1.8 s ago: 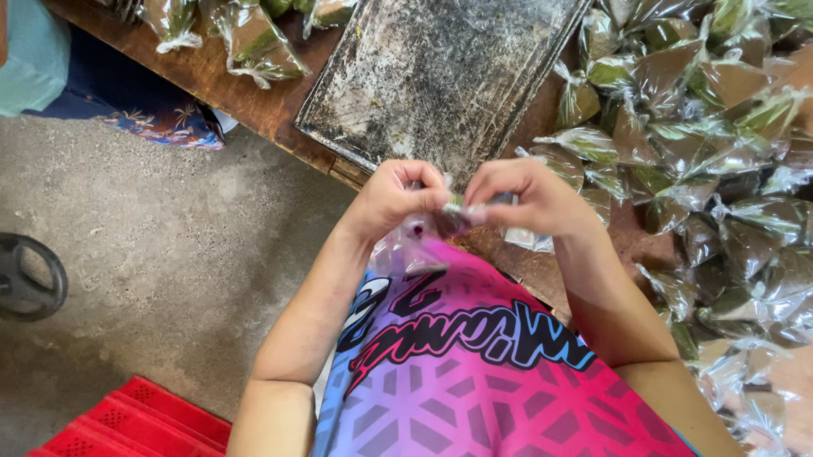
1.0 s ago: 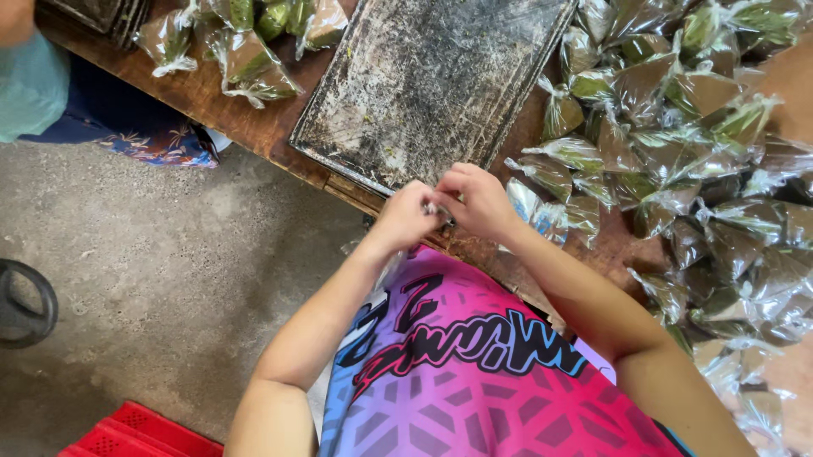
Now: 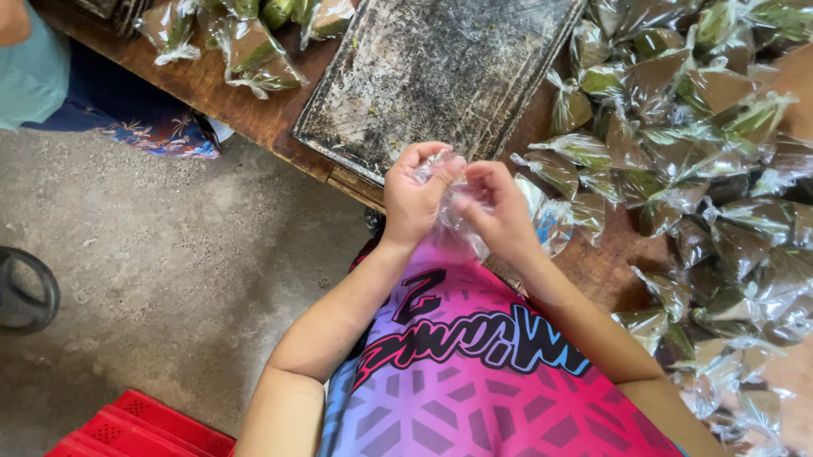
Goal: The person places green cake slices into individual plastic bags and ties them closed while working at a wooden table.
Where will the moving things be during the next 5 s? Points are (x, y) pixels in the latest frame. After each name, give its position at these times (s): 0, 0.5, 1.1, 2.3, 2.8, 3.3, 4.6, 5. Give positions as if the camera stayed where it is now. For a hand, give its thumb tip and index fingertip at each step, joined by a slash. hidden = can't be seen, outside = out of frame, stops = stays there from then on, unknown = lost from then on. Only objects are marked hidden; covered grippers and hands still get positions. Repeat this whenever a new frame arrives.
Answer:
green cake slice: hidden hidden hidden hidden (449, 126) (445, 179) (449, 206) (442, 209)
clear plastic bag: (451, 209) (459, 217) (471, 214) (419, 121) (437, 174) (445, 182) (449, 206) (441, 205)
bunch of clear plastic bags: (432, 241) (417, 255) (402, 281) (382, 175) (408, 222) (342, 207) (400, 240) (348, 220)
left hand: (459, 166)/(450, 153) (454, 198)/(448, 182) (457, 216)/(448, 223) (398, 136)/(404, 104) (425, 168)/(437, 138) (435, 189)/(428, 154) (438, 190)/(437, 189) (441, 195)/(445, 158)
right hand: (471, 187)/(469, 182) (487, 172)/(484, 174) (480, 180)/(474, 172) unknown

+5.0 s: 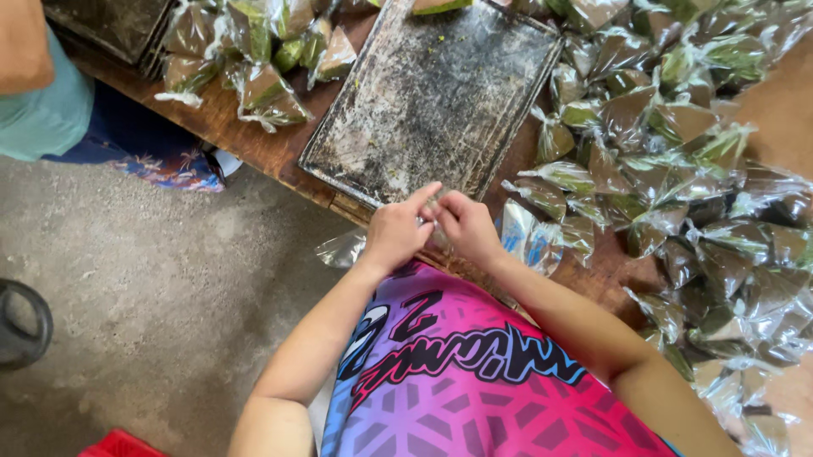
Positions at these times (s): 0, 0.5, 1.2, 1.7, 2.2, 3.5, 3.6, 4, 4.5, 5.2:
green cake slice: (436, 236) (453, 252) hidden hidden hidden hidden hidden hidden hidden hidden
green cake slice: (440, 5) (440, 5) (440, 5) (440, 5) (440, 5) (440, 5) (440, 5) (440, 5) (440, 5) (443, 168)
clear plastic bag: (434, 232) (450, 247) hidden hidden hidden hidden hidden hidden hidden hidden
clear plastic bag: hidden hidden hidden (439, 235) (422, 266) (458, 225) (456, 233) (435, 196) (412, 166) (434, 192)
bunch of clear plastic bags: (346, 249) (406, 279) (433, 257) (420, 261) (398, 273) (357, 261) (351, 257) (341, 223) (345, 223) (392, 242)
left hand: (433, 223)/(436, 188) (452, 233)/(444, 223) (464, 188)/(462, 188) (438, 173)/(438, 178) (429, 179)/(428, 187) (442, 218)/(436, 225) (442, 203)/(434, 215) (407, 178)/(404, 182) (395, 174)/(401, 148) (421, 183)/(429, 151)
right hand: (433, 209)/(434, 207) (442, 219)/(450, 221) (443, 251)/(444, 210) (440, 219)/(445, 220) (427, 254)/(427, 240) (464, 209)/(466, 185) (469, 200)/(477, 172) (463, 186)/(463, 183) outside (461, 180)/(463, 167)

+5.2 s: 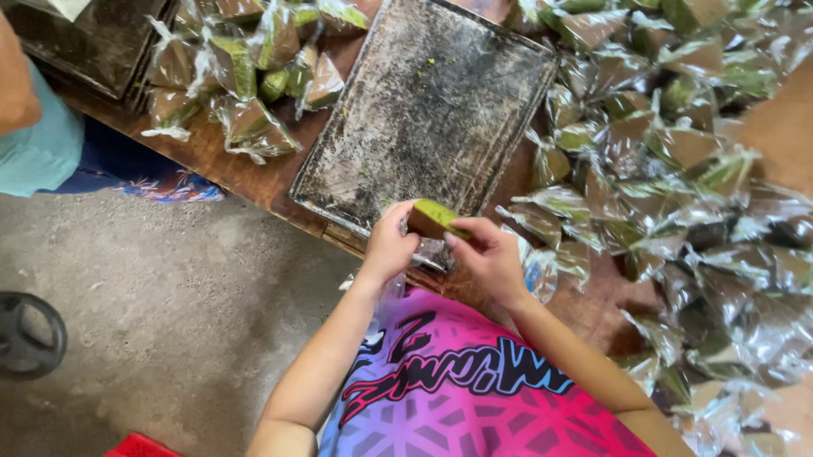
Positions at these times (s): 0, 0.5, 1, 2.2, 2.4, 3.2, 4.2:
green cake slice: (434, 220) (431, 243) (443, 273) (432, 313) (432, 311) (431, 302) hidden
clear plastic bag: (426, 244) (431, 245) (441, 265) (428, 307) (405, 275) (430, 296) hidden
bunch of clear plastic bags: (381, 294) (350, 289) (321, 284) (331, 319) (336, 322) (354, 332) (304, 303)
left hand: (413, 234)/(421, 200) (417, 255)/(413, 216) (413, 274)/(414, 270) (422, 284)/(430, 249) (411, 282)/(407, 227) (431, 280)/(425, 279) (347, 227)/(337, 210)
right hand: (451, 238)/(454, 222) (440, 271)/(457, 268) (447, 248)/(446, 239) (413, 295)/(415, 290) (407, 272)/(415, 271) (420, 268)/(420, 274) (489, 222)/(489, 225)

